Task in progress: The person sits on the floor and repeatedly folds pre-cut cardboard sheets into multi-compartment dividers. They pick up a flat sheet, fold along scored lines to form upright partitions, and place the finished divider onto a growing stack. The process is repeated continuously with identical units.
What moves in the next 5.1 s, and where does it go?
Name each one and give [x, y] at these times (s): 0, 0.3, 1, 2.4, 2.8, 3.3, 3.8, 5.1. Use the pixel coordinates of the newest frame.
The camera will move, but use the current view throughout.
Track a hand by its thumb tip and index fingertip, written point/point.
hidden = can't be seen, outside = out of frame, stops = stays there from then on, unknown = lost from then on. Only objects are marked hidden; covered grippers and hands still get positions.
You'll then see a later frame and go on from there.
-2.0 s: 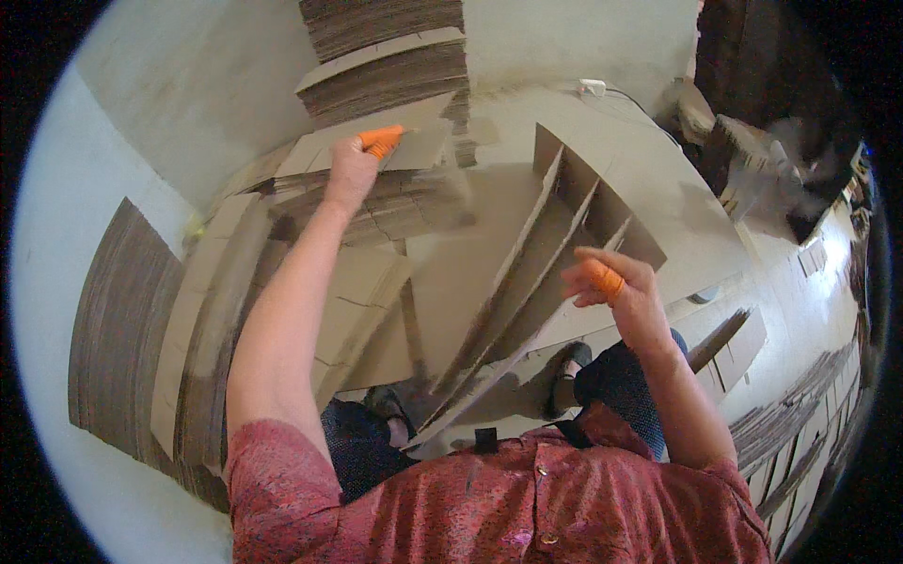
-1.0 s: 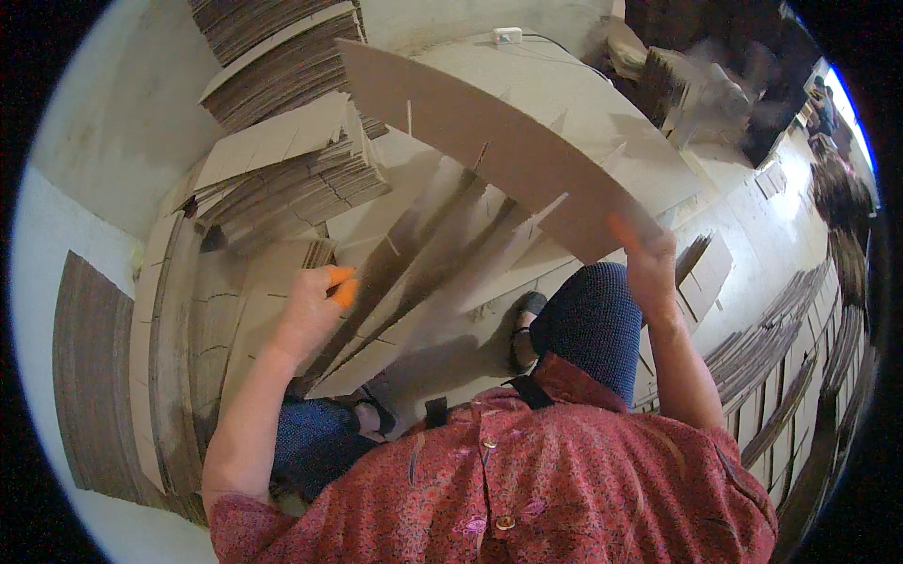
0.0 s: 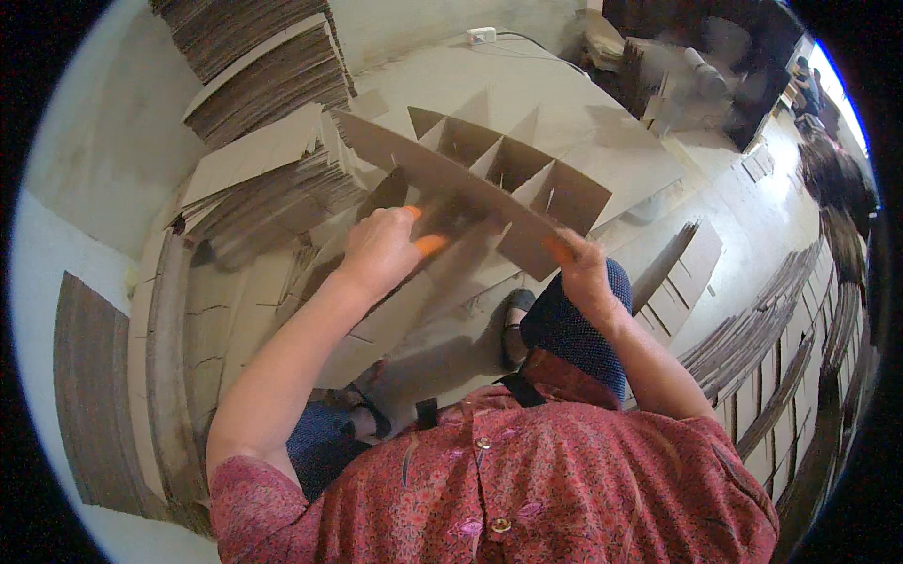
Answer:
cardboard divider grid: [459, 226] [458, 228] [462, 221] [394, 220] [394, 220] [394, 220] [394, 220] [419, 188]
short slotted cardboard strip: [454, 190] [459, 198] [469, 205] hidden [445, 156] stops
short slotted cardboard strip: [254, 152] [254, 152] [254, 152] [427, 114] [422, 177] [425, 179] [432, 218] [428, 203]
short slotted cardboard strip: hidden hidden hidden [211, 171] [211, 171] [211, 171] [211, 171] [234, 160]
left hand: [429, 240]/[412, 220] [414, 234]/[404, 232] [379, 213]/[367, 211] [313, 180]/[297, 156] [283, 145]/[286, 134] [310, 164]/[310, 154] [326, 195]/[321, 187] [317, 135]/[306, 132]
right hand: [553, 244]/[547, 238] [558, 253]/[552, 247] [570, 264]/[547, 219] [542, 184]/[540, 165] [542, 231]/[534, 221] [530, 233]/[524, 227] [517, 260]/[517, 240] [510, 226]/[479, 189]

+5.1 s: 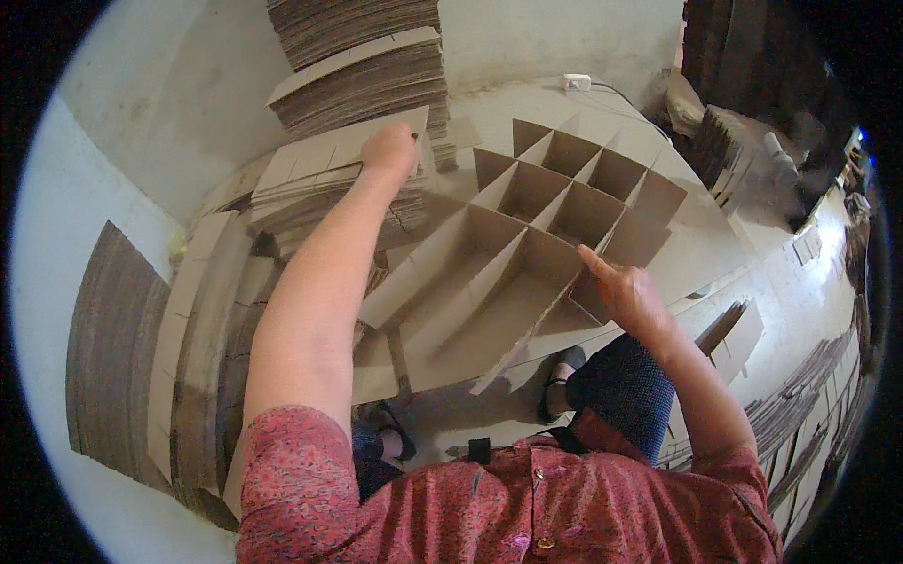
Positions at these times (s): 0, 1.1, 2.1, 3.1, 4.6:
cardboard divider grid: [529, 233] [519, 247] [516, 253] [535, 245] [708, 382]
short slotted cardboard strip: [339, 152] [446, 284] [463, 320] [488, 331] hidden
left hand: [417, 145]/[404, 138] [445, 397]/[443, 378] [444, 387]/[446, 371] [424, 330]/[405, 303] [470, 411]/[477, 396]
right hand: [606, 289]/[586, 246] [610, 314]/[606, 300] [583, 352]/[585, 328] [602, 289]/[606, 269] [685, 388]/[695, 386]

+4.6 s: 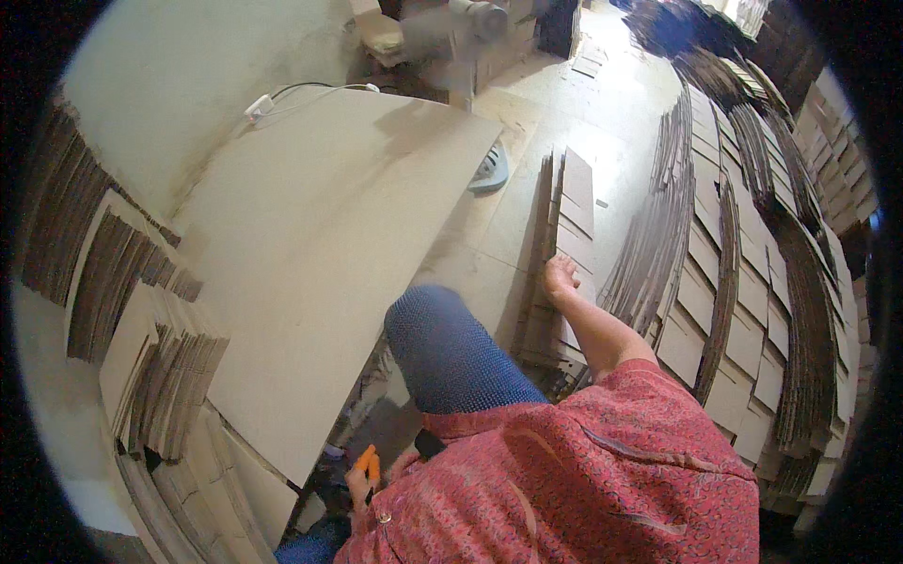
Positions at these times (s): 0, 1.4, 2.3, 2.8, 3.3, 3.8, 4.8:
cardboard divider grid: [569, 247] [533, 258] stops
short slotted cardboard strip: [130, 345] [122, 354] [113, 354] [271, 364] [289, 385] [292, 377] [227, 416]
long slotted cardboard strip: hidden hidden hidden [245, 554] [235, 547] [240, 545] [311, 562]
left hand: [376, 457]/[368, 443] [141, 330]/[141, 330] [125, 345]/[118, 332] [280, 477]/[237, 469] [247, 496]/[236, 503] [251, 493]/[236, 500] [289, 467]/[287, 465]
right hand: [551, 269]/[560, 260] [420, 298]/[413, 289] [403, 314]/[393, 305] [371, 367]/[365, 364] [386, 390]/[394, 388] [390, 388]/[389, 382] [330, 408]/[317, 402]

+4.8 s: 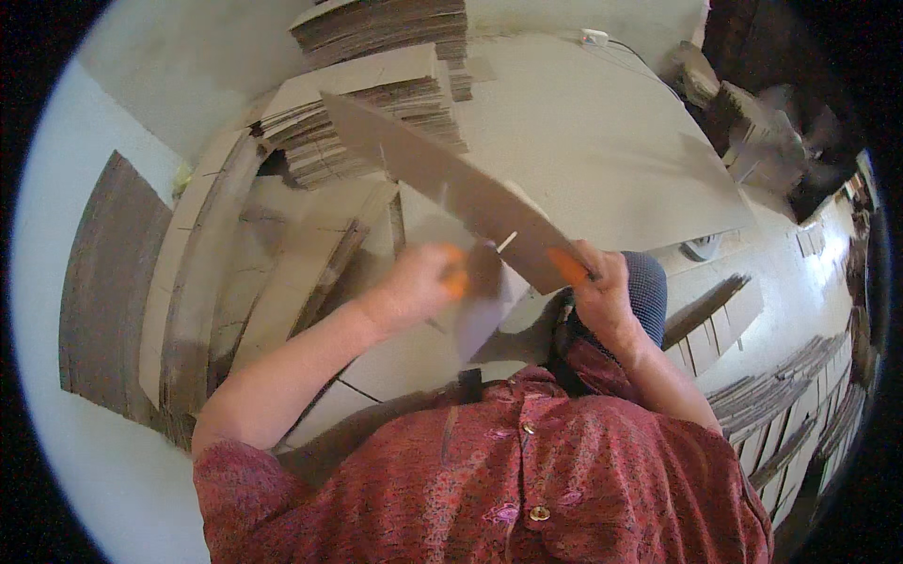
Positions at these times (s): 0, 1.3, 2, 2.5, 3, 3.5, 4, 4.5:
short slotted cardboard strip: [454, 190] [454, 215] [466, 206] [432, 172] [453, 198] [450, 199] [481, 217] [477, 208]
long slotted cardboard strip: [409, 360] [427, 368] [434, 368] [433, 366] [450, 367] stops
long slotted cardboard strip: hidden [287, 286] [297, 273] [318, 346] [386, 340] [409, 326] [417, 327] [438, 324]
long slotted cardboard strip: hidden hidden hidden hidden [304, 263] [304, 263] [304, 263] [276, 278]
left hand: [456, 274]/[451, 272] [341, 266]/[309, 248] [326, 248]/[311, 252] [383, 215]/[375, 219] [452, 242]/[448, 246] [456, 244]/[453, 248] [339, 248]/[321, 239] [312, 254]/[301, 262]
right hand: [566, 263]/[559, 251] [521, 249]/[525, 209] [552, 255]/[535, 216] [557, 248]/[531, 204] [554, 255]/[527, 214] [554, 250]/[520, 212] [548, 238]/[525, 209] [530, 231]/[514, 192]

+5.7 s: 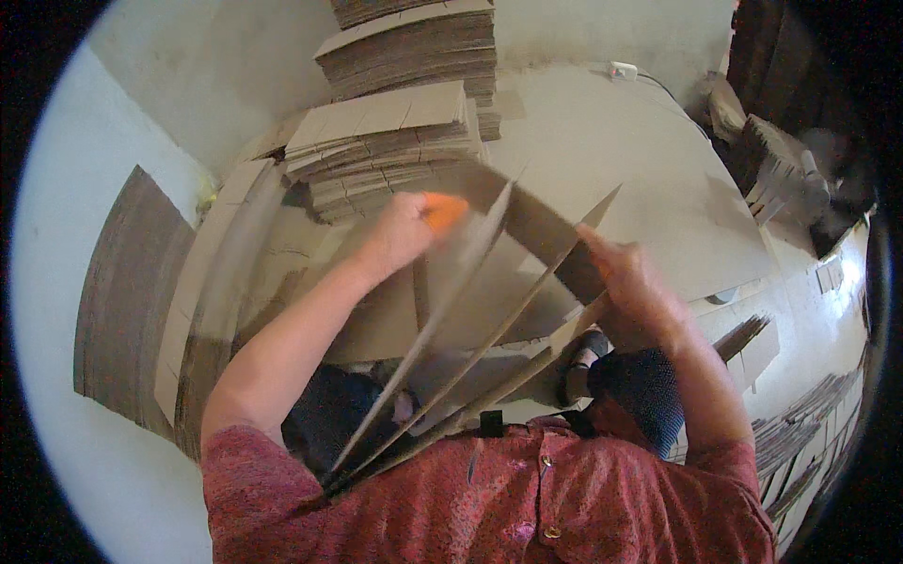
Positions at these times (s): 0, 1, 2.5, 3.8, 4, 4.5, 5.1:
short slotted cardboard strip: [543, 233] [655, 206] [655, 206] [655, 206] [655, 206] [656, 206] [636, 167]
long slotted cardboard strip: [501, 388] hidden [603, 318] [603, 318] [603, 318] [602, 335] [584, 297]
long slotted cardboard strip: [494, 338] hidden [536, 282] [536, 282] [532, 294] [499, 285] [516, 254]
long slotted cardboard strip: [430, 317] hidden [471, 255] [490, 236] [477, 251] [465, 252] [457, 236]
short slotted cardboard strip: [378, 113] [541, 170] [605, 174] [599, 224] [604, 226] [602, 232] [589, 204]
left hand: [453, 214]/[451, 205] [561, 253]/[581, 221] [436, 265]/[439, 254] [553, 249]/[539, 241] [569, 236]/[549, 229] [502, 213]/[489, 210] [427, 128]/[414, 101]
right hand: [602, 264]/[583, 229] [658, 193]/[639, 182] [700, 250]/[695, 240] [668, 304]/[666, 295] [665, 314]/[672, 294] [675, 316]/[669, 272] [661, 258]/[649, 223]

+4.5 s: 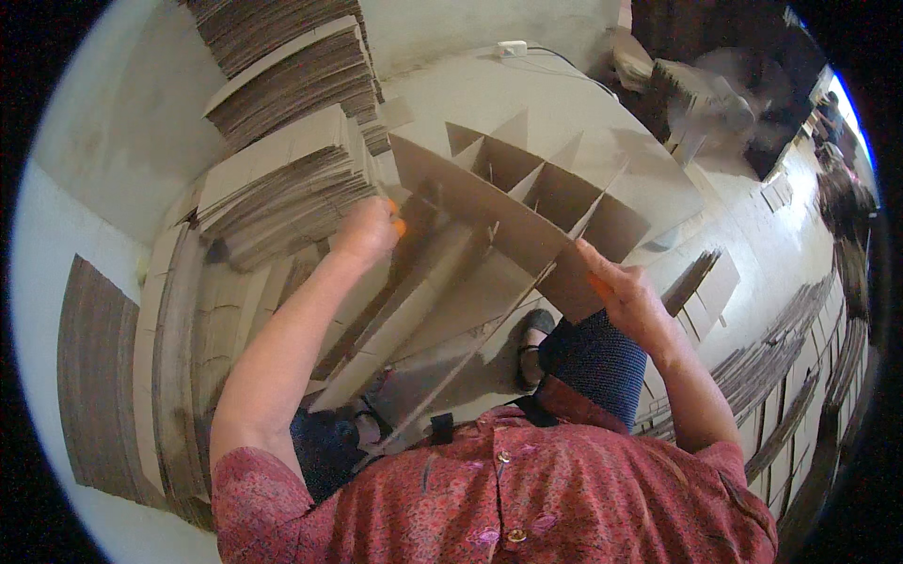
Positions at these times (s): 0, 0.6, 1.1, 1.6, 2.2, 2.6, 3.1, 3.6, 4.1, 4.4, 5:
short slotted cardboard strip: [547, 183] [515, 150] [526, 139] [526, 139] [526, 139] [526, 139] [526, 139] [526, 139] [532, 139] [529, 140] [523, 135]
long slotted cardboard strip: [487, 338] [477, 298] [478, 299] [478, 299] [478, 299] [478, 299] [478, 299] [478, 299] [477, 300] [474, 308] [486, 274]
long slotted cardboard strip: [416, 296] [417, 265] [401, 276] stops
long slotted cardboard strip: [370, 275] [351, 265] [351, 265] [351, 265] [351, 265] [351, 265] [351, 265] [351, 265] [371, 254] [369, 252] [366, 238]
short slotted cardboard strip: [497, 223] [483, 197] [499, 176] [499, 176] [499, 176] [499, 176] [499, 176] [499, 176] [499, 176] [501, 179] [495, 174]
short slotted cardboard strip: [271, 155] [271, 155] [272, 155] [401, 178] [460, 169] [464, 165] [462, 213] [457, 222] [451, 218] stops
left hand: [403, 226]/[390, 226] [317, 160]/[300, 137] [309, 154]/[310, 150] [430, 275]/[437, 240] [314, 303]/[311, 292] [311, 304]/[309, 293] [313, 304]/[311, 293] [331, 282]/[322, 259] [366, 245]/[368, 232] [349, 242]/[349, 234] [307, 184]/[287, 162]
right hand: [598, 287]/[580, 245] [573, 231]/[551, 199] [577, 198]/[574, 166] [515, 186]/[496, 182] [588, 228]/[585, 218] [596, 224]/[594, 217] [581, 251]/[576, 247] [560, 255]/[569, 203] [553, 258]/[526, 222] [564, 260]/[530, 220] [535, 250]/[508, 216]

